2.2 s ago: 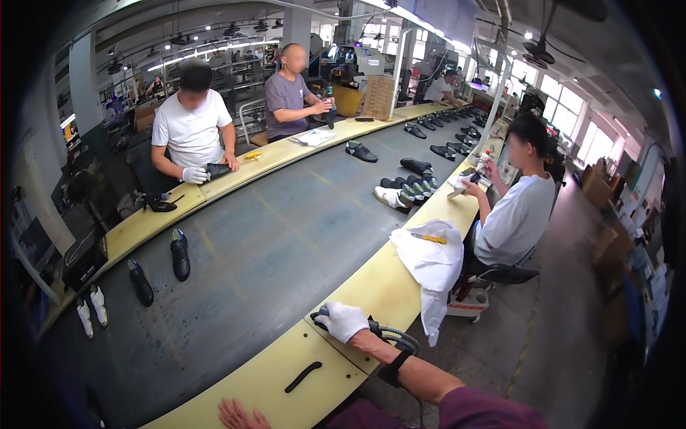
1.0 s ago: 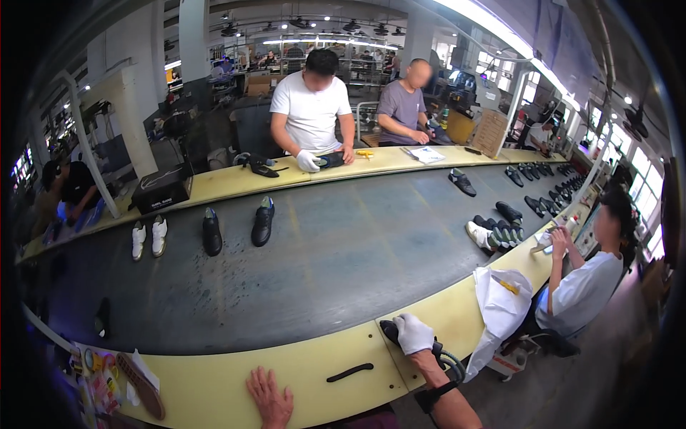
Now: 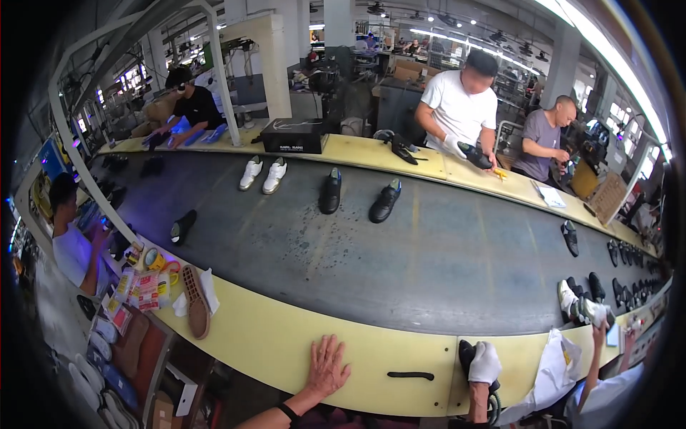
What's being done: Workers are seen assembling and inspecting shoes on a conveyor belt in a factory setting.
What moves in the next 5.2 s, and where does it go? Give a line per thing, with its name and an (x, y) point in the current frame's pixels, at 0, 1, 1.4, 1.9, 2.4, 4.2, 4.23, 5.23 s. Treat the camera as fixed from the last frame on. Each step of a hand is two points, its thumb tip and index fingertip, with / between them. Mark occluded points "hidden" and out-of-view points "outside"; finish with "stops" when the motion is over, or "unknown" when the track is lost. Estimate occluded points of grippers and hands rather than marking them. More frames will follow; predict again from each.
white sneaker with gold toe: (568, 299) (568, 299) (568, 299) (521, 297) (457, 324) (374, 372) (376, 373) (384, 369)
left hand: (349, 368)/(342, 344) (338, 366)/(334, 341) (343, 364)/(341, 338) (341, 368)/(337, 341) (348, 367)/(342, 345) (357, 362)/(376, 368) (358, 363)/(376, 367) (370, 391)/(363, 361)
right hand: (481, 344)/(482, 346) (499, 331)/(501, 331) (548, 313)/(563, 313) (519, 297)/(521, 302) (476, 351)/(465, 342) (366, 419)/(392, 378) (365, 417)/(393, 376) (379, 393)/(378, 374)

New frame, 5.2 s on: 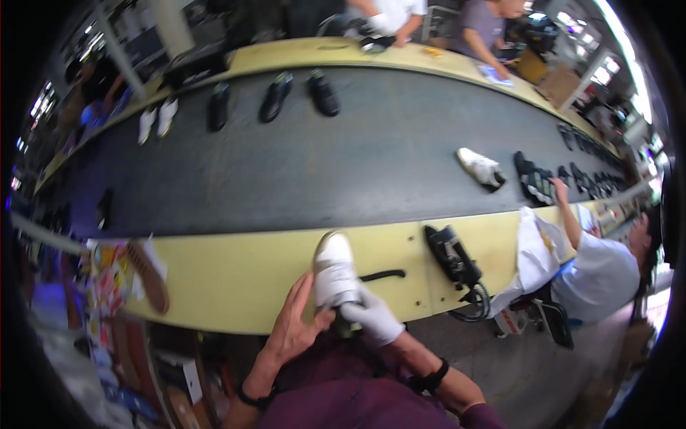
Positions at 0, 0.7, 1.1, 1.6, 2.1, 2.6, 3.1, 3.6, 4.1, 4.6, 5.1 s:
black handheld steam iron: (451, 255) (451, 255) (451, 255) (451, 255) (451, 255) (451, 255) (440, 251) (365, 271) (366, 264) (349, 268) (371, 254)
white sneaker with gold toe: (337, 279) (279, 244) (233, 184) (225, 187) stops
white sneaker with gold toe: (481, 168) (481, 168) (477, 167) (465, 170) (409, 180) (339, 273) (343, 269) (329, 277) (328, 277) (320, 279) (330, 274)
left hand: (328, 309)/(312, 274) (266, 249)/(261, 241) (229, 209)/(215, 193) (270, 256)/(263, 229) (328, 244)/(329, 204) (307, 297)/(310, 271) (319, 290)/(314, 274) (320, 300)/(300, 283) (328, 300)/(304, 289) (311, 303)/(293, 297) (327, 305)/(314, 291)
right hand: (342, 308)/(336, 285) (415, 270)/(408, 256) (493, 184)/(497, 183) (470, 186)/(478, 183) (441, 203)/(431, 197) (432, 226)/(433, 209) (428, 257)/(438, 248) (359, 289)/(375, 274) (361, 284)/(377, 268) (348, 289)/(363, 272) (366, 274)/(383, 260)

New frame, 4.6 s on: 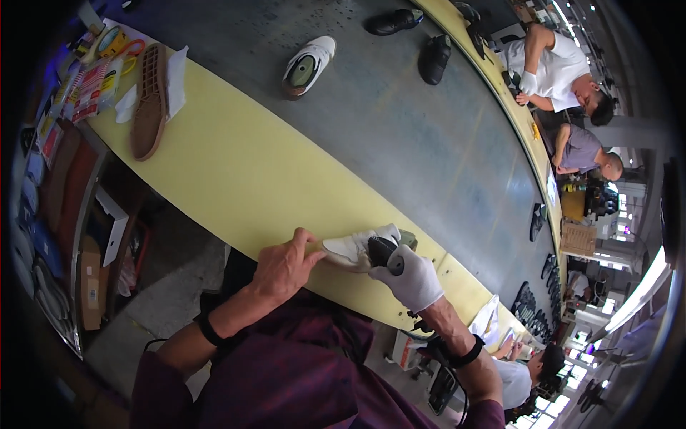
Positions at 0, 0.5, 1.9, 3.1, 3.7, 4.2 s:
black handheld steam iron: (389, 256) (416, 260) (458, 290) (472, 304) (452, 292) (389, 273)
white sneaker with gold toe: (358, 249) (371, 251) (401, 273) (380, 262) (366, 257) (355, 248)
left hand: (323, 259)/(308, 240) (335, 270)/(337, 252) (364, 280)/(366, 248) (347, 272)/(344, 231) (341, 280)/(323, 238) (320, 278)/(326, 257)
right hand: (371, 273)/(394, 267) (398, 272)/(417, 271) (456, 275)/(474, 265) (378, 306)/(386, 286) (450, 281)/(457, 272) (373, 293)/(389, 283)

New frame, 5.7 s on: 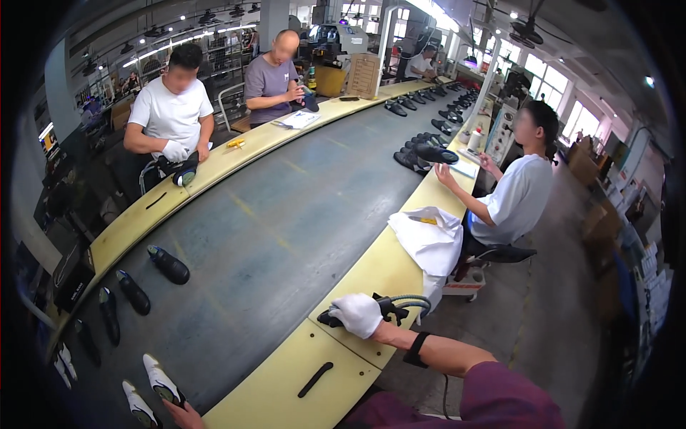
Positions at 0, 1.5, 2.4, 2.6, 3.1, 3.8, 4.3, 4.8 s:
white sneaker with gold toe: (163, 383) (142, 405) stops
left hand: (187, 400)/(165, 395) (228, 419)/(204, 412) (236, 420)/(211, 411) unknown
right hand: (333, 311)/(339, 308) (308, 400)/(296, 384) (317, 398)/(305, 383) (318, 398)/(307, 383) (319, 395)/(306, 384) (313, 394)/(300, 384) (311, 396)/(299, 389) (319, 394)/(306, 384)

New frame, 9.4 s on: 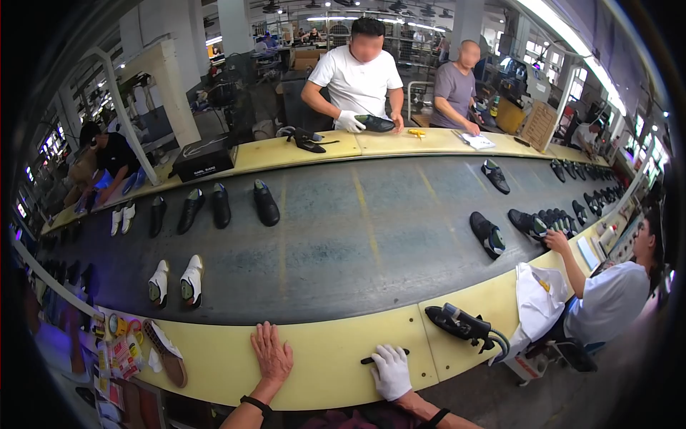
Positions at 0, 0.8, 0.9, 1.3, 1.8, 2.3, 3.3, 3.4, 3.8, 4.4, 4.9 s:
black sneaker with grey heel panel: (487, 234) (487, 234) (487, 234) (487, 234) (487, 234) (487, 234) (487, 234) (487, 234) (487, 234) (449, 225) (372, 312)
right hand: (373, 370)/(375, 356) (374, 369)/(374, 355) (374, 369)/(374, 355) (373, 369)/(375, 355) (373, 369)/(375, 355) (372, 369)/(374, 355) (368, 359)/(370, 347) (382, 348)/(382, 338) (485, 251)/(491, 249) (458, 239)/(456, 243) (394, 322)/(386, 322)

